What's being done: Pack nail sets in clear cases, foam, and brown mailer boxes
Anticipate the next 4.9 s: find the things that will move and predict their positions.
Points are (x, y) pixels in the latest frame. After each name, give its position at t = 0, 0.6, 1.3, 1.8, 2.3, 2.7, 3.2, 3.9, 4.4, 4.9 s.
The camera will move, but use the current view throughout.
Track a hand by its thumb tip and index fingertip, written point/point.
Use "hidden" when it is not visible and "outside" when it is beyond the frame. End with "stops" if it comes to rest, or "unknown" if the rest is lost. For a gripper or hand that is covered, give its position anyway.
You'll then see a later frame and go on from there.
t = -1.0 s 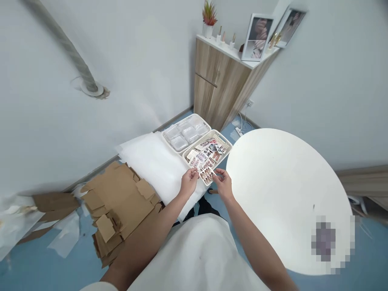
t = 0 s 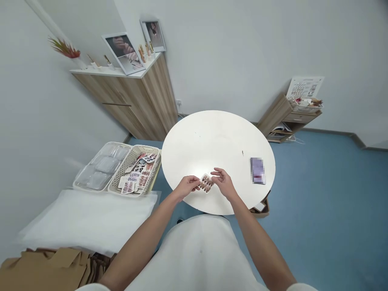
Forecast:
card of brown press-on nails: (206, 184) (205, 175) (176, 173) (175, 172) (173, 167) (172, 165) stops
left hand: (202, 182)/(201, 185) (200, 176)/(199, 179) (173, 179)/(173, 171) (171, 183)/(173, 174) (170, 180)/(171, 171) (169, 177)/(170, 168) (169, 179)/(170, 169) (160, 204)/(163, 200) (98, 235)/(101, 224) (76, 207)/(85, 198)
right hand: (213, 179)/(214, 171) (212, 179)/(210, 170) (181, 178)/(181, 168) (177, 183)/(179, 173) (172, 183)/(175, 173) (171, 179)/(173, 169) (172, 180)/(174, 170) (184, 203)/(176, 205) (134, 199)/(135, 197) (115, 181)/(118, 180)

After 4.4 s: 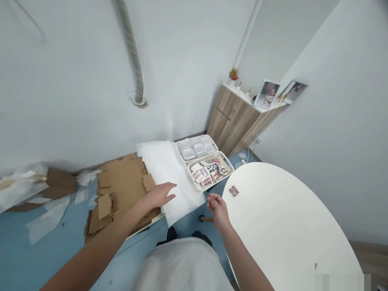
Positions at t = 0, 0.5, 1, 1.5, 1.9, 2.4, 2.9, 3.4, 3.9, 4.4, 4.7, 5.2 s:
clear hinged plastic case: (199, 148) (199, 148) (197, 150) (197, 151) (201, 147) (209, 195) (248, 255) (284, 283) (279, 263) (275, 266) (270, 268) (268, 256)
left hand: (174, 195)/(177, 188) (183, 166)/(183, 163) (193, 144)/(193, 147) (193, 145)/(191, 147) (199, 147)/(196, 146) (204, 204)/(201, 201) (250, 243)/(248, 234) (298, 281)/(288, 274) (276, 263)/(271, 258) (276, 252)/(273, 242) (274, 262)/(272, 258) (270, 258)/(267, 239)
right hand: (211, 198)/(210, 196) (204, 169)/(202, 169) (202, 153)/(203, 149) (201, 154)/(201, 149) (206, 153)/(208, 147) (215, 192)/(220, 190) (264, 258)/(263, 258) outside/(297, 285) (286, 284)/(282, 277) (285, 280)/(283, 268) (283, 282)/(285, 271) (269, 269)/(280, 258)

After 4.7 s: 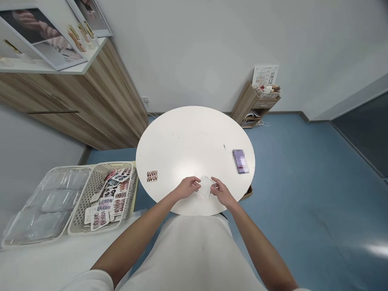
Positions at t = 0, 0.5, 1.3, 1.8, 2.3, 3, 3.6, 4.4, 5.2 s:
clear hinged plastic case: (206, 187) (201, 181) (203, 185) (199, 189) (200, 182) (202, 178) (205, 171) stops
left hand: (202, 185)/(201, 182) (198, 186)/(194, 173) (202, 196)/(199, 177) (194, 197)/(194, 190) (196, 193)/(195, 187) (197, 191)/(195, 186) (202, 185)/(199, 178) (205, 188)/(195, 178) (160, 246)/(156, 234)
right hand: (212, 187)/(211, 177) (204, 191)/(204, 175) (208, 186)/(207, 179) (207, 182)/(205, 181) (209, 191)/(209, 184) (211, 192)/(210, 185) (212, 183)/(211, 177) (210, 184)/(210, 176) (185, 221)/(187, 205)

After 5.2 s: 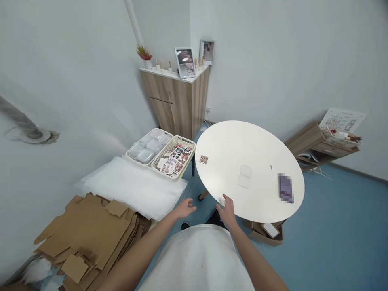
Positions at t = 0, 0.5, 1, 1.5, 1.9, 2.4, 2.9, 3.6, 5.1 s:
card of brown press-on nails: (204, 159) (204, 159) (204, 161) (203, 163) (208, 166) (230, 181) (243, 183) (242, 181) (237, 188)
clear hinged plastic case: (244, 176) (244, 176) (244, 176) (244, 176) (244, 176) (244, 176) (244, 176) (245, 176) (238, 187)
left hand: (197, 208)/(193, 202) (193, 189)/(191, 183) (197, 166)/(198, 159) (200, 165)/(201, 157) (204, 168)/(206, 160) (224, 184)/(228, 175) (238, 186)/(240, 177) (240, 185)/(236, 177) (231, 183)/(231, 181)
right hand: (219, 205)/(223, 195) (209, 192)/(212, 183) (207, 167)/(209, 161) (206, 168)/(207, 160) (209, 173)/(213, 162) (232, 190)/(236, 178) (246, 190)/(247, 181) (245, 188)/(247, 181) (250, 185)/(247, 181)

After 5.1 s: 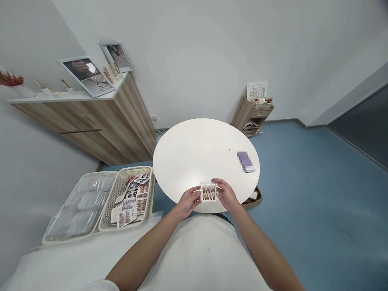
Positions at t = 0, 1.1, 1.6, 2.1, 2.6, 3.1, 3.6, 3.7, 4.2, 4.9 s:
card of brown press-on nails: (209, 193) (219, 185) (223, 180) (206, 186) (175, 180) (167, 174) stops
clear hinged plastic case: (209, 192) (219, 184) (223, 179) (206, 185) (175, 180) (167, 174) stops
left hand: (201, 192)/(201, 187) (213, 187)/(210, 184) (222, 186)/(221, 188) (204, 190)/(198, 188) (173, 181)/(168, 181) (165, 176)/(161, 176) (172, 196)/(166, 196) (174, 204)/(169, 205) (164, 245)/(157, 244) (133, 275)/(127, 269)
right hand: (218, 183)/(214, 180) (227, 186)/(224, 179) (228, 181)/(225, 175) (211, 186)/(211, 183) (180, 188)/(181, 178) (170, 183)/(174, 172) (182, 192)/(181, 181) (185, 196)/(183, 187) (175, 223)/(170, 220) (157, 252)/(145, 249)

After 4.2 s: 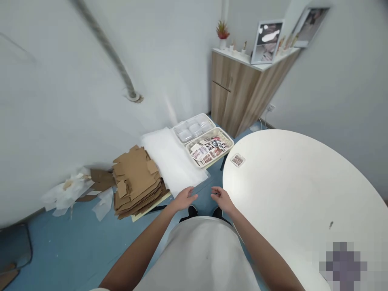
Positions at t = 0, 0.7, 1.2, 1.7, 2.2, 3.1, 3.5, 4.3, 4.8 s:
left hand: (198, 195)/(195, 188) (179, 185)/(179, 178) (176, 164)/(175, 163) (166, 157)/(169, 162) (168, 163)/(172, 165) (179, 165)/(178, 167) (178, 164)/(175, 162) (164, 167)/(161, 165) (165, 170)/(160, 163)
right hand: (212, 194)/(212, 188) (191, 191)/(189, 181) (178, 168)/(177, 162) (171, 167)/(169, 166) (178, 153)/(180, 152) (177, 152)/(176, 154) (178, 155)/(173, 152) (175, 152)/(173, 153) (177, 152)/(180, 148)

